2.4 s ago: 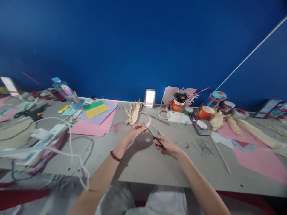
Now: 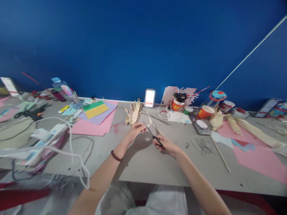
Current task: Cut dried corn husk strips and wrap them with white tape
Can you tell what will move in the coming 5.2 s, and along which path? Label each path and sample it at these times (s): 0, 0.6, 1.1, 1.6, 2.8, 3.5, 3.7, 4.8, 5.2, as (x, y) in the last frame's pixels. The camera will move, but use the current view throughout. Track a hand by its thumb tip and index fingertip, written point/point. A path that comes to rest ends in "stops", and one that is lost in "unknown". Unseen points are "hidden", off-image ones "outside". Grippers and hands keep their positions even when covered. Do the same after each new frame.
dried corn husk strip: (150, 122) (151, 122) (151, 123) (151, 123) (148, 122) (147, 121) (147, 121) (144, 126) (147, 122)
left hand: (146, 126)/(145, 130) (147, 127)/(146, 131) (147, 127)/(146, 131) (146, 127)/(145, 130) (146, 125)/(146, 129) (146, 124)/(143, 124) (144, 122)/(142, 123) (144, 125)/(143, 126) (146, 128)/(144, 129)

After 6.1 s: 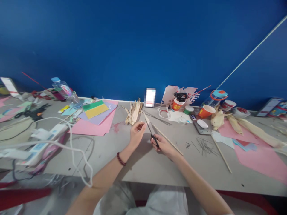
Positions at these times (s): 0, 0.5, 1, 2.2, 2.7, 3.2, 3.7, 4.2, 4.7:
dried corn husk strip: (147, 119) (149, 120) (147, 122) (145, 124) (145, 125) (146, 125) stops

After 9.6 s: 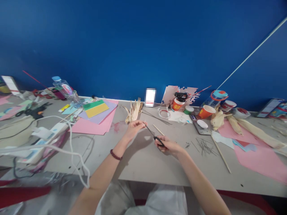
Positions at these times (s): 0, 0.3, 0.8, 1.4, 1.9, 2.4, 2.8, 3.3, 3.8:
black-handled scissors: (155, 136) (154, 136) (155, 136) (156, 136) (156, 135) (157, 135) (163, 130) (158, 131) (151, 136)
left hand: (146, 125)/(143, 128) (145, 125)/(144, 127) (145, 125)/(144, 128) (146, 125)/(147, 125) (147, 126)/(148, 127) (146, 126)/(146, 128) (147, 129)/(146, 131) (149, 141)/(149, 143) unknown
right hand: (155, 140)/(158, 144) (156, 140)/(158, 145) (156, 140)/(158, 145) (157, 138)/(159, 145) (158, 137)/(159, 145) (159, 138)/(160, 144) (163, 133)/(164, 138) (159, 135)/(160, 135) (153, 139)/(155, 137)

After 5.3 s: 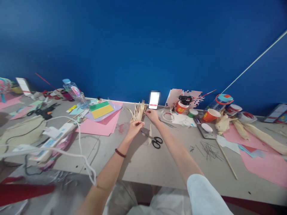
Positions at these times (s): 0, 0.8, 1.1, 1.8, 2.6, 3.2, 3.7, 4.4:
dried corn husk strip: (142, 123) (151, 127) (152, 126) stops
left hand: (144, 123)/(143, 124) (152, 128)/(152, 129) (152, 129)/(151, 129) (153, 129)/(152, 129) (152, 129)/(152, 128) (151, 129)/(151, 128) (152, 131)/(152, 130) (153, 130)/(153, 131)
right hand: (146, 113)/(146, 114) (156, 126)/(155, 126) (157, 127)/(156, 125) (155, 131)/(155, 130) (159, 128)/(159, 128) (158, 129)/(156, 125) (157, 130)/(155, 127) (157, 130)/(157, 128)

